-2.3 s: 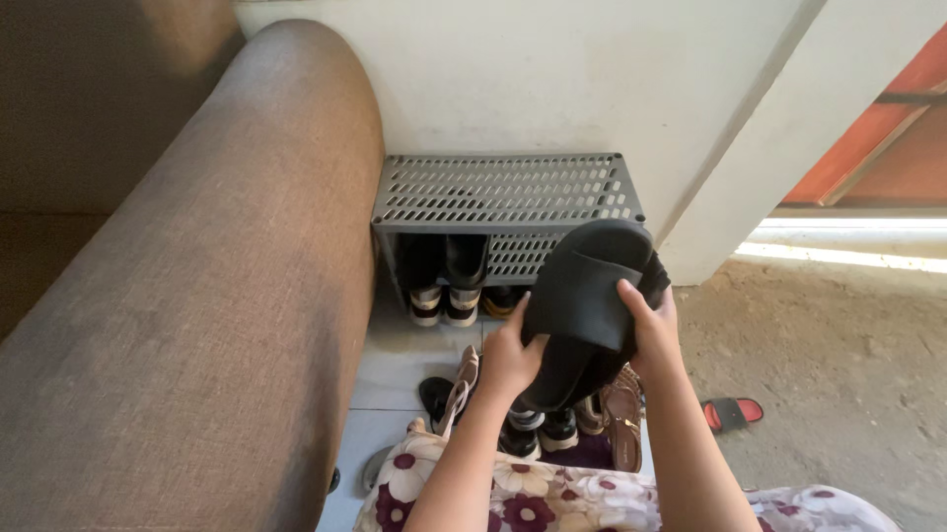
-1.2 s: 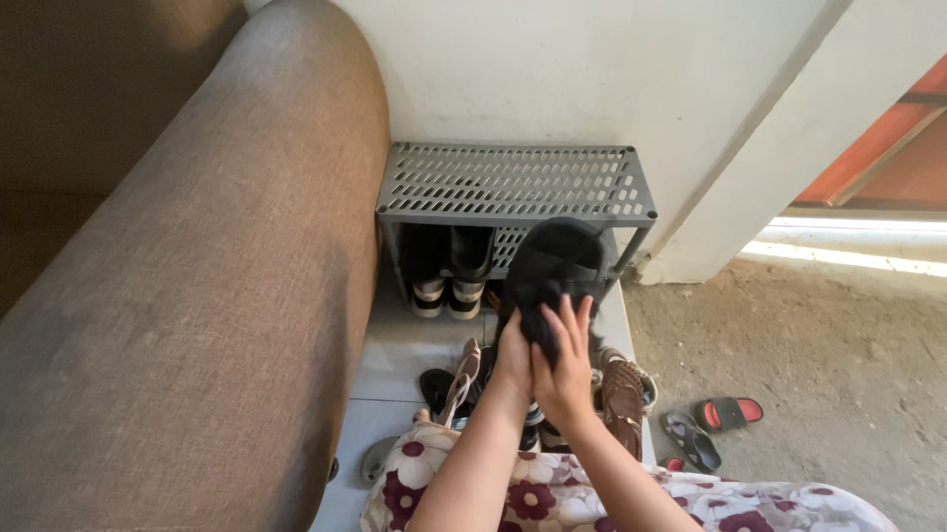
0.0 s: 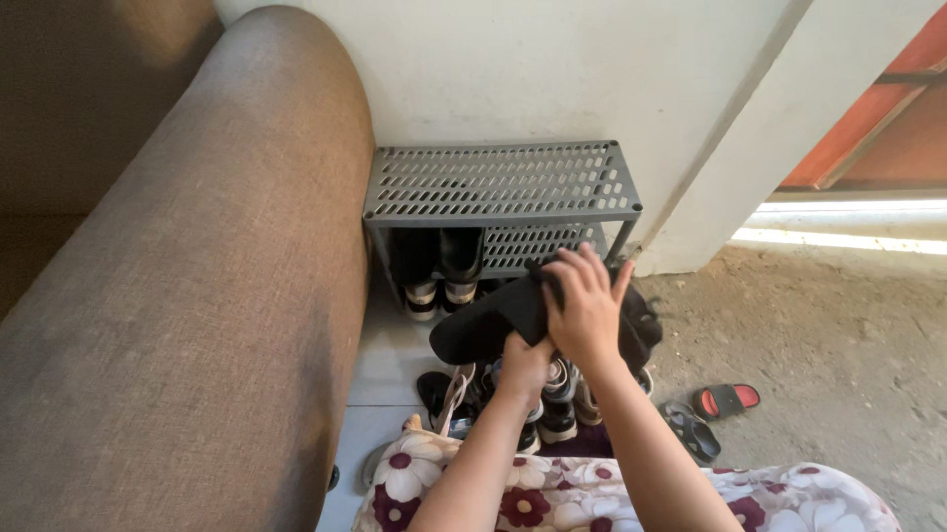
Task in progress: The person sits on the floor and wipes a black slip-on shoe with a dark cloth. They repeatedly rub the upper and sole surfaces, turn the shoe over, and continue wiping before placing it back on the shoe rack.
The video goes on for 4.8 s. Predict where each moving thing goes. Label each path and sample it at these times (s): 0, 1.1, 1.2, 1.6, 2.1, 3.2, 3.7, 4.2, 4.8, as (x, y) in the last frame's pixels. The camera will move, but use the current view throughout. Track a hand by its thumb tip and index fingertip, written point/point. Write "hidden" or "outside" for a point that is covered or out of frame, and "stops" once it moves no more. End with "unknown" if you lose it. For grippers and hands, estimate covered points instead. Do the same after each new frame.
black slide sandal: (511, 319) (516, 292) (511, 291) (510, 305) (519, 303) (517, 315) (513, 303) (498, 299) (499, 326)
black cloth: (621, 313) (541, 350) (531, 368) (614, 308) (557, 286) (585, 289) (552, 325) (554, 373) (541, 309)
left hand: (560, 329)/(563, 323) (496, 291)/(509, 273) (496, 286)/(504, 265) (506, 291)/(526, 274) (495, 299)/(544, 285) (487, 296)/(526, 286) (460, 297)/(500, 275) (455, 287)/(494, 266) (496, 307)/(544, 296)
right hand: (547, 285)/(549, 268) (538, 357)/(552, 323) (533, 367)/(543, 335) (613, 331)/(626, 310) (533, 321)/(527, 292) (593, 264)/(594, 246) (543, 322)/(565, 286) (572, 344)/(579, 317) (535, 311)/(537, 274)

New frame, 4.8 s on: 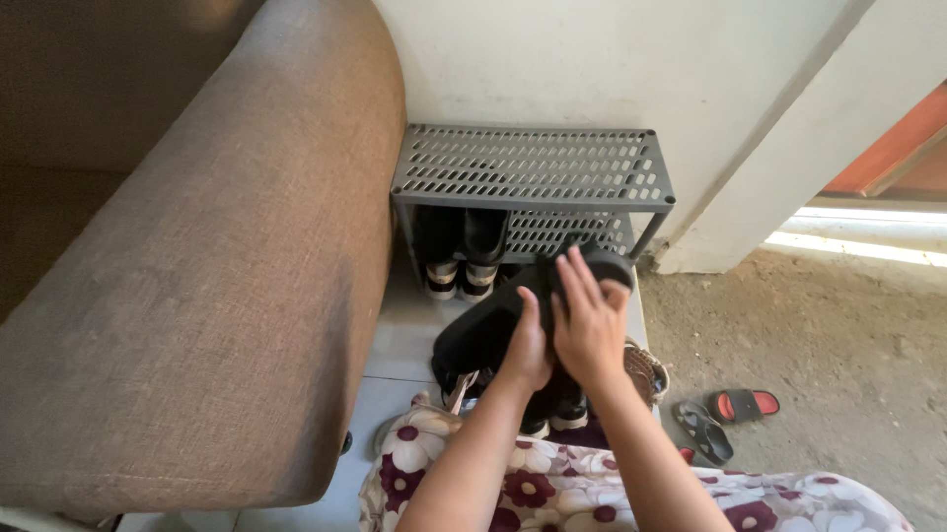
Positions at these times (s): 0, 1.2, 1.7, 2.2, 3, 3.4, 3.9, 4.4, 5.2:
black slide sandal: (518, 310) (548, 314) (544, 312) (517, 288) (537, 286) (623, 249) (571, 263) (552, 267) (558, 261)
black cloth: (562, 296) (624, 295) (601, 310) (558, 370) (561, 346) (578, 360) (591, 354) (632, 282) (583, 312)
left hand: (517, 291)/(565, 285) (523, 284)/(572, 284) (502, 281)/(553, 274) (450, 282)/(494, 248) (487, 267)/(517, 244) (562, 305)/(576, 309) (554, 321)/(548, 285) (544, 327)/(545, 290) (550, 299)/(552, 283)
right hand: (557, 297)/(562, 260) (630, 288)/(641, 264) (583, 333)/(610, 303) (574, 345)/(590, 337) (521, 350)/(569, 325) (604, 324)/(618, 311) (583, 338)/(622, 305) (629, 271)/(677, 247) (601, 322)/(614, 297)

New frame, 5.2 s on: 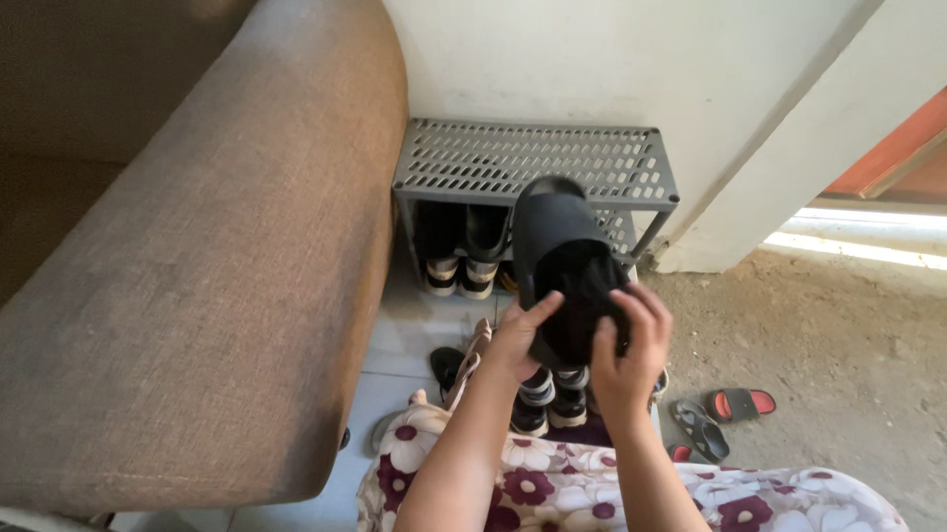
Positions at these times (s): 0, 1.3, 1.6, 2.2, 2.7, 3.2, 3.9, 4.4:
black slide sandal: (562, 259) (578, 246) (582, 252) (583, 241) (537, 238) (549, 249) (584, 279) (578, 292)
black cloth: (589, 310) (584, 307) (581, 306) (578, 300) (545, 294) (680, 333) (613, 273) (595, 266)
left hand: (554, 297)/(556, 281) (563, 331)/(565, 288) (569, 338)/(571, 286) (564, 334)/(569, 288) (534, 321)/(540, 283) (544, 325)/(520, 261) (581, 351)/(558, 275) (570, 344)/(565, 277)
right hand: (606, 320)/(620, 296) (555, 355)/(585, 297) (585, 303)/(589, 269) (578, 300)/(585, 266) (560, 323)/(559, 286) (725, 329)/(703, 296) (612, 249)/(632, 212) (590, 260)/(609, 228)

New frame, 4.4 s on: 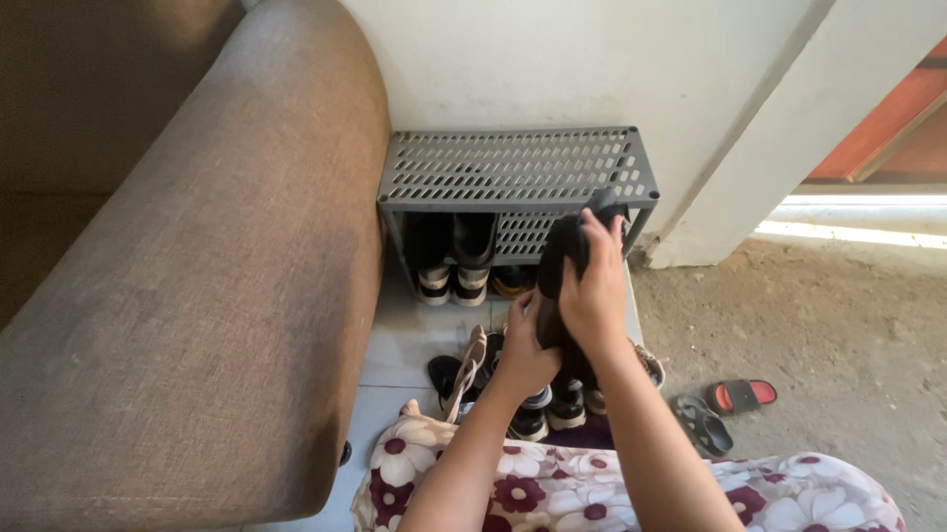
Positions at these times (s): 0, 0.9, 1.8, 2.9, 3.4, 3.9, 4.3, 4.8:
black slide sandal: (562, 293) (574, 286) (556, 267) (514, 261) (509, 269) (575, 293) (575, 292) (524, 305)
black cloth: (574, 266) (644, 289) (585, 260) (636, 317) (546, 362) (646, 308) (608, 330) (610, 305)
left hand: (557, 344)/(549, 279) (546, 353)/(559, 319) (554, 342)/(541, 286) (489, 320)/(541, 290) (498, 317)/(501, 289) (546, 349)/(552, 320) (559, 320)/(566, 319) (512, 296)/(534, 287)
right hand: (570, 260)/(585, 228) (668, 248)/(665, 226) (575, 284)/(575, 244) (653, 302)/(672, 281) (561, 353)/(563, 325) (622, 305)/(659, 280) (596, 328)/(627, 310) (601, 316)/(635, 292)

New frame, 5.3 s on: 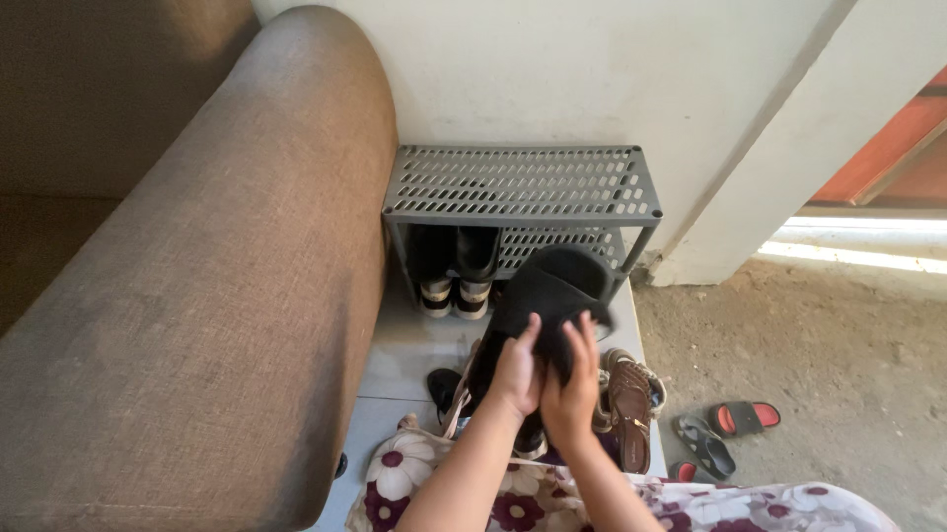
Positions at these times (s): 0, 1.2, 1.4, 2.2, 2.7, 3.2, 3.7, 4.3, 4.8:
black slide sandal: (537, 313) (523, 304) (518, 305) (519, 322) (511, 318) (528, 312) (515, 309) (500, 325) (527, 326)
black cloth: (570, 325) (584, 287) (577, 286) (591, 321) (613, 285) (617, 279) (537, 368) (533, 285) (623, 293)
left hand: (534, 315)/(563, 323) (557, 347)/(558, 329) (554, 342)/(557, 326) (545, 348)/(541, 316) (528, 353)/(516, 311) (515, 320)/(521, 296) (494, 312)/(510, 298) (541, 345)/(544, 325) (526, 337)/(529, 312)
right hand: (555, 355)/(567, 323) (585, 293)/(595, 263) (578, 304)/(586, 272) (584, 347)/(599, 316) (627, 275)/(640, 249) (617, 287)/(641, 259) (527, 394)/(542, 360) (536, 314)/(529, 277) (624, 292)/(635, 270)

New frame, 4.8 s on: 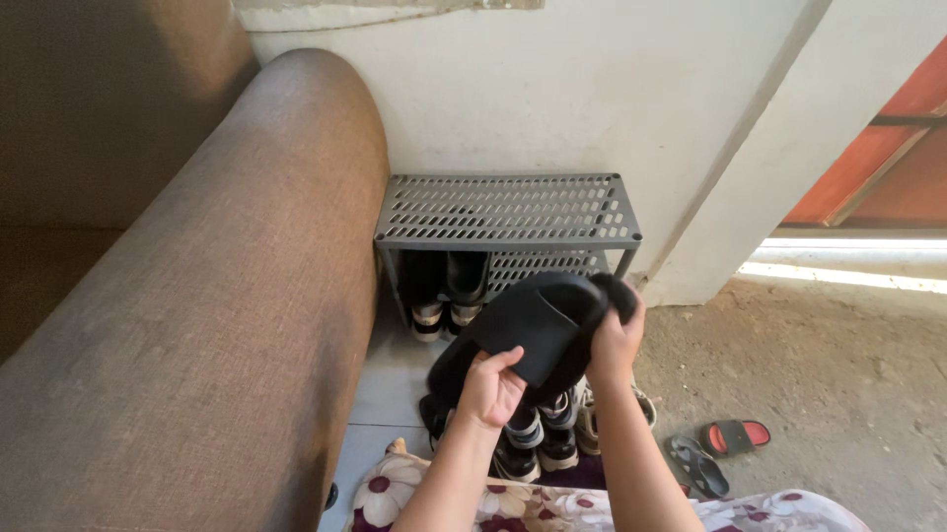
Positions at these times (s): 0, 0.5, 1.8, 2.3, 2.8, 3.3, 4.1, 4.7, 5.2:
black slide sandal: (518, 337) (493, 312) (512, 347) (508, 358) (500, 362) (499, 342) (485, 325) (478, 323) (510, 326)
black cloth: (610, 303) (528, 403) (582, 326) (599, 358) (555, 314) (616, 354) (569, 321) (595, 369) (557, 303)
left hand: (517, 348)/(519, 323) (483, 322)/(488, 301) (507, 331)/(522, 320) (520, 337)/(534, 332) (514, 334)/(547, 330) (515, 335)/(522, 315) (514, 329)/(513, 312) (478, 315)/(473, 302) (513, 334)/(516, 315)
right hand: (610, 302)/(620, 281) (537, 384)/(547, 356) (601, 353)/(588, 324) (611, 372)/(612, 350) (555, 305)/(559, 279) (646, 322)/(666, 310) (573, 324)/(561, 298) (617, 341)/(616, 328) (545, 323)/(545, 303)

